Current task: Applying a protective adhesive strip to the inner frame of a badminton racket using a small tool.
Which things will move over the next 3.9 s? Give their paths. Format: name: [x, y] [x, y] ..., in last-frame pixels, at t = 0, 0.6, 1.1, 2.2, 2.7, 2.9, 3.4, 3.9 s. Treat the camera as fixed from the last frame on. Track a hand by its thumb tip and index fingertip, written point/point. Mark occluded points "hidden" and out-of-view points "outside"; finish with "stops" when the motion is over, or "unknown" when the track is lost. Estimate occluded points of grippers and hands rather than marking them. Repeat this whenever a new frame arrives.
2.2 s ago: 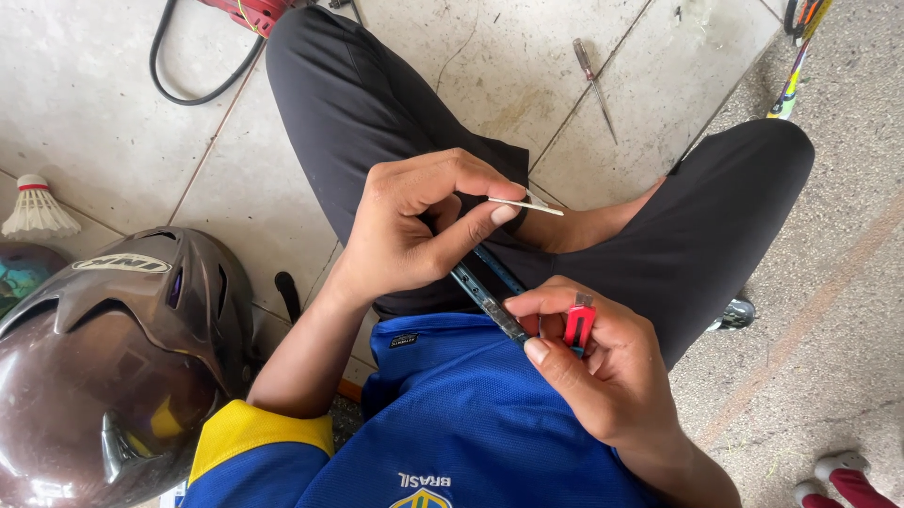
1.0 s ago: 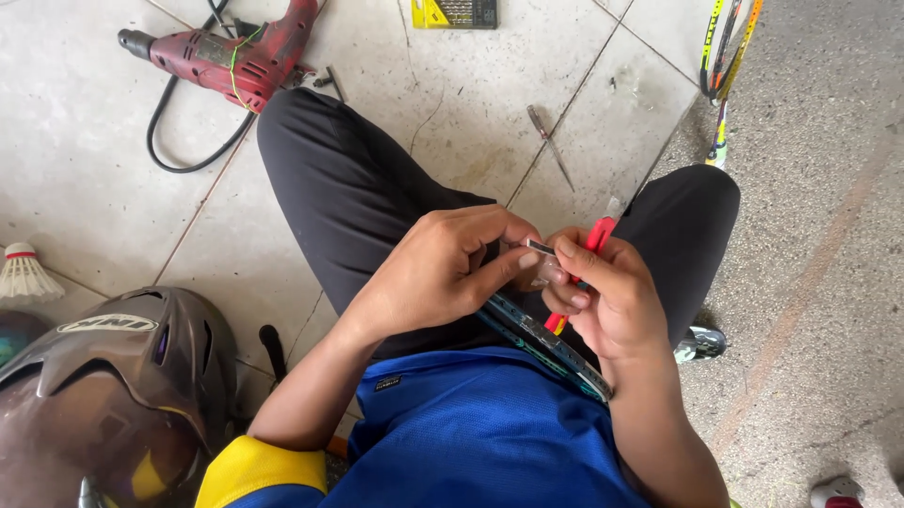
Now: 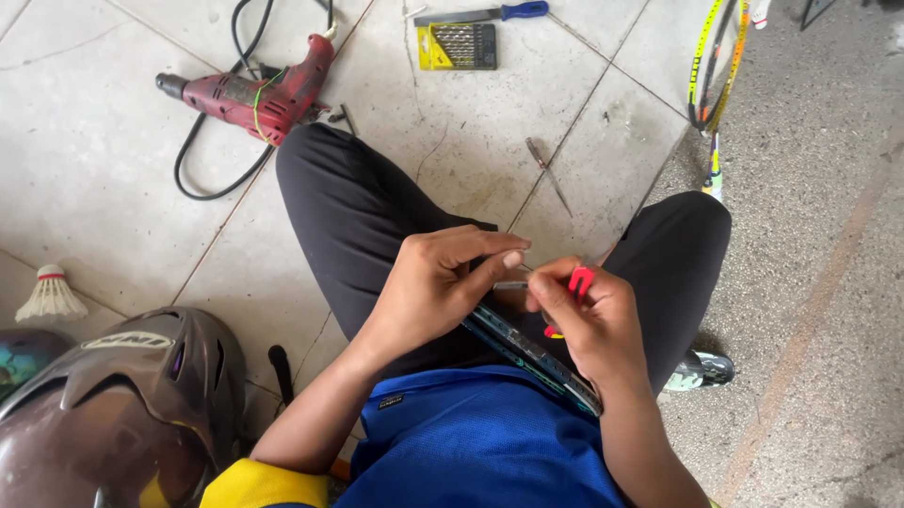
teal badminton racket with lime grip: [530, 358] [539, 283] [513, 210] [492, 223] [452, 198] stops
red utility knife: [576, 289] [708, 213] [691, 142] [604, 138] [566, 134] [581, 121] [550, 134] [566, 143]
thin black adhesive strip: [525, 270] [658, 175] [661, 96] [563, 126] [530, 127] [542, 115] [531, 118] [539, 115]
small white strip: [414, 13] [414, 13] [414, 13] [414, 13] [414, 13] [436, 28] [490, 65] [537, 97]
left hand: [511, 252]/[526, 244] [483, 203]/[489, 197] [529, 105]/[547, 97] [501, 124]/[491, 139] [389, 40]/[384, 26] [384, 26]/[377, 5] [478, 56]/[482, 57] [531, 105]/[534, 98]
right hand: [536, 284]/[532, 291] [677, 185]/[678, 170] [671, 110]/[679, 102] [576, 131]/[580, 126] [544, 135]/[545, 131] [557, 125]/[558, 117] [534, 123]/[532, 109] [546, 121]/[540, 116]

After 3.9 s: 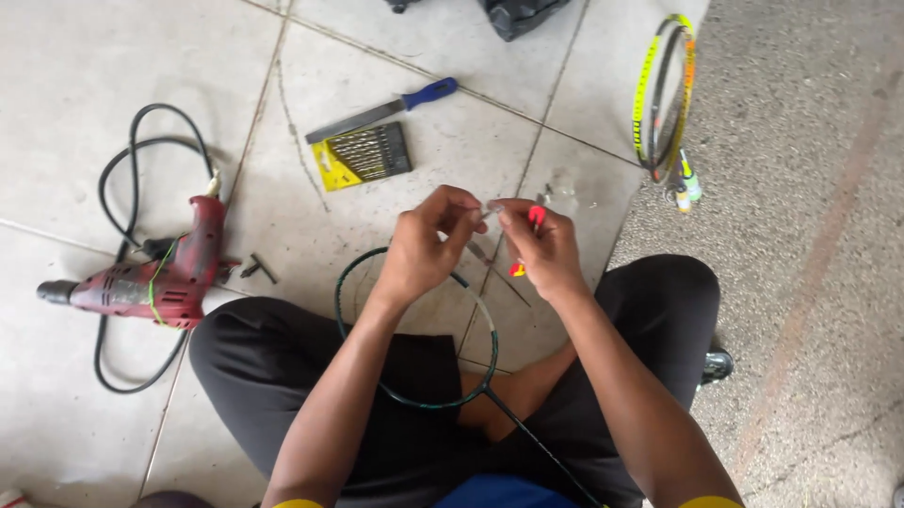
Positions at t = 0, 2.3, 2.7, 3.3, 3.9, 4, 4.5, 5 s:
teal badminton racket with lime grip: [420, 332] [420, 332] [420, 332] [420, 332] [420, 332] [420, 332] [438, 304] [434, 304]
red utility knife: [531, 233] hidden [399, 275] [615, 172] [518, 187] [508, 184] [488, 194] [479, 226]
thin black adhesive strip: [493, 210] hidden [369, 285] [583, 139] [479, 195] hidden hidden hidden
left hand: [478, 217]/[479, 209] [328, 344]/[309, 328] [326, 388]/[310, 388] [471, 178]/[490, 165] [470, 211]/[474, 194] [448, 203]/[453, 194] [411, 217]/[419, 217] [408, 197]/[414, 199]

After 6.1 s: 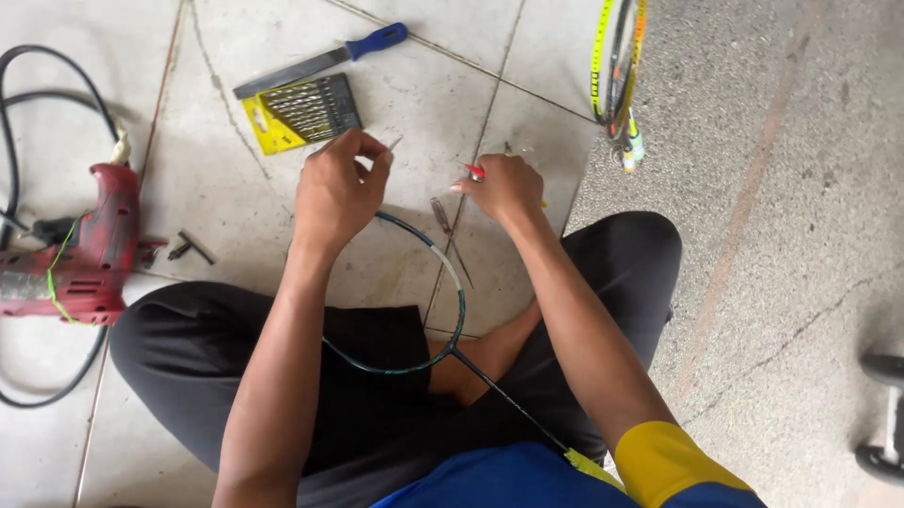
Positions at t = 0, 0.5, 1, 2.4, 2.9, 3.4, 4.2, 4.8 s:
teal badminton racket with lime grip: [388, 292] [388, 292] [388, 292] [378, 232] [371, 229] [365, 226] [510, 283] [500, 345]
red utility knife: [477, 172] [586, 141] [582, 160] outside hidden hidden [662, 308] [679, 399]
small white strip: [394, 144] [404, 148] [428, 153] hidden hidden hidden hidden hidden
left hand: [382, 162]/[379, 160] [389, 164]/[390, 161] [416, 168]/[419, 165] [342, 213]/[315, 192] unknown
right hand: [460, 187]/[479, 186] [550, 128]/[553, 137] [572, 104]/[548, 129] outside unknown

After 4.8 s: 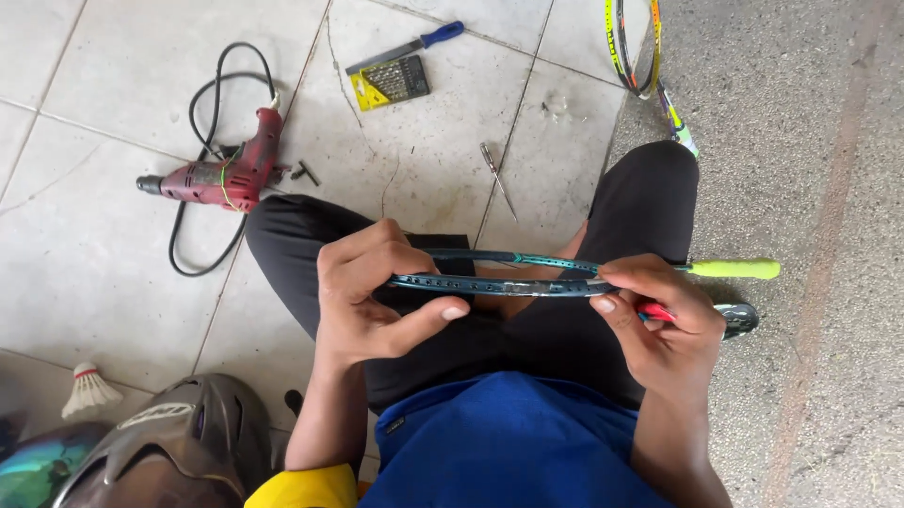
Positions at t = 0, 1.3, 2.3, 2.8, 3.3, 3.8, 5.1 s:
teal badminton racket with lime grip: [506, 275] [557, 313] [555, 324] [547, 320] [543, 321] [542, 324] [513, 324]
red utility knife: [655, 310] [610, 372] [572, 423] [578, 415] [572, 406] [547, 394] [586, 311]
left hand: [469, 297]/[444, 278] [518, 329]/[519, 328] [535, 359]/[521, 350] [534, 353]/[508, 350] [515, 348]/[505, 334] [515, 351]/[510, 331] [498, 326]/[472, 300]
right hand: [597, 295]/[601, 275] [612, 374]/[591, 389] [566, 396]/[544, 397] [579, 386]/[556, 391] [572, 399]/[585, 348] [542, 385]/[551, 362] [572, 326]/[564, 308]

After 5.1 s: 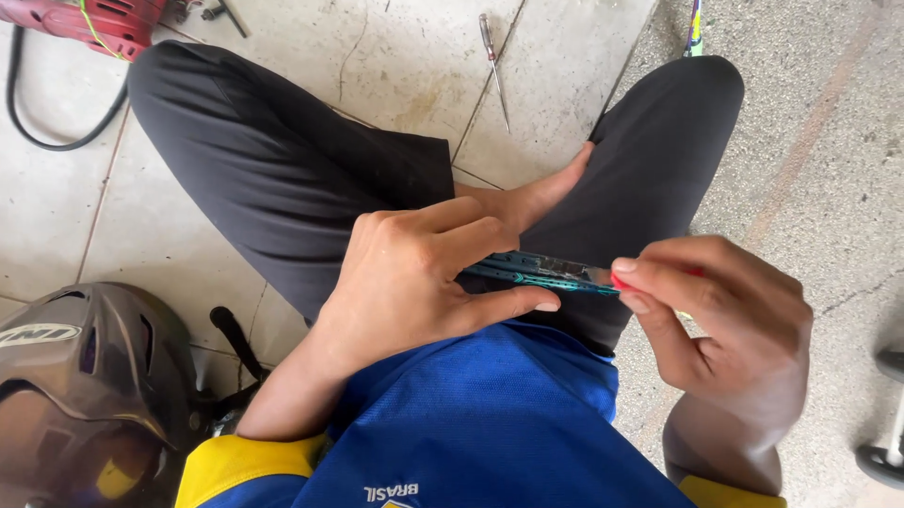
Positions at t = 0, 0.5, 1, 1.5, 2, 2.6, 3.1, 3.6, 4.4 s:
teal badminton racket with lime grip: [544, 272] [530, 264] [537, 263] [532, 268] [526, 272] [523, 272] [553, 278] [542, 278] [575, 293]
red utility knife: [650, 278] [634, 278] [636, 283] [626, 278] [631, 271] [627, 267] [621, 268] [642, 279] [665, 270]
left hand: [551, 298]/[515, 250] [552, 293]/[491, 261] [584, 262]/[483, 262] [587, 301]/[477, 271] [581, 291]/[483, 270] [567, 274]/[491, 269] [571, 285]/[488, 276] [589, 309]/[502, 277] [599, 311]/[513, 290]
right hand: [617, 287]/[625, 270] [599, 287]/[593, 272] [588, 284]/[591, 277] [595, 287]/[592, 276] [602, 287]/[578, 285] [596, 278]/[573, 276] [594, 294]/[589, 237] [601, 299]/[585, 298] [621, 277]/[599, 258]

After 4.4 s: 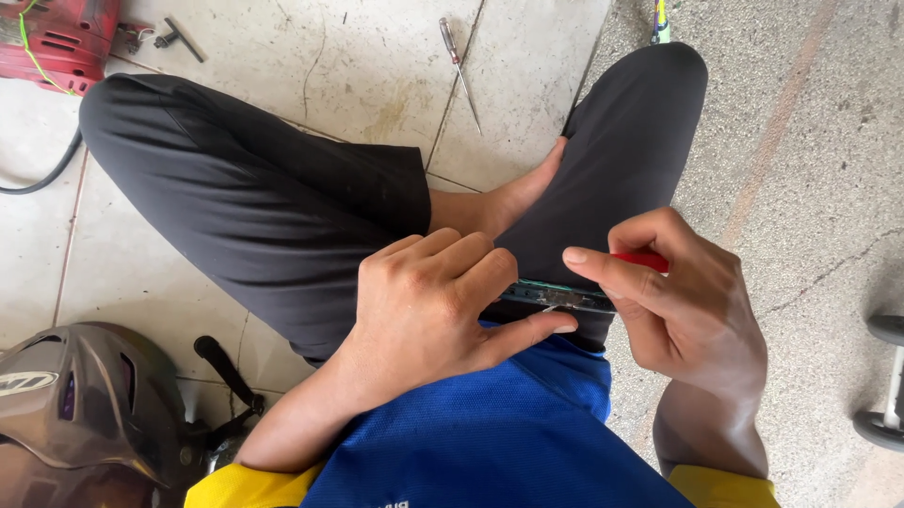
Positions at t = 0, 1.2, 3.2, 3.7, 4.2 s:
teal badminton racket with lime grip: [548, 296] [492, 297] [688, 327] [780, 374] [542, 264]
red utility knife: [638, 262] [613, 350] hidden [707, 343] [655, 345]
left hand: [574, 312]/[487, 300] [485, 22]/[499, 15] unknown
right hand: [598, 272]/[572, 257] [565, 341]/[574, 314] [597, 271]/[606, 263] [684, 333]/[717, 318] [630, 341]/[671, 327]

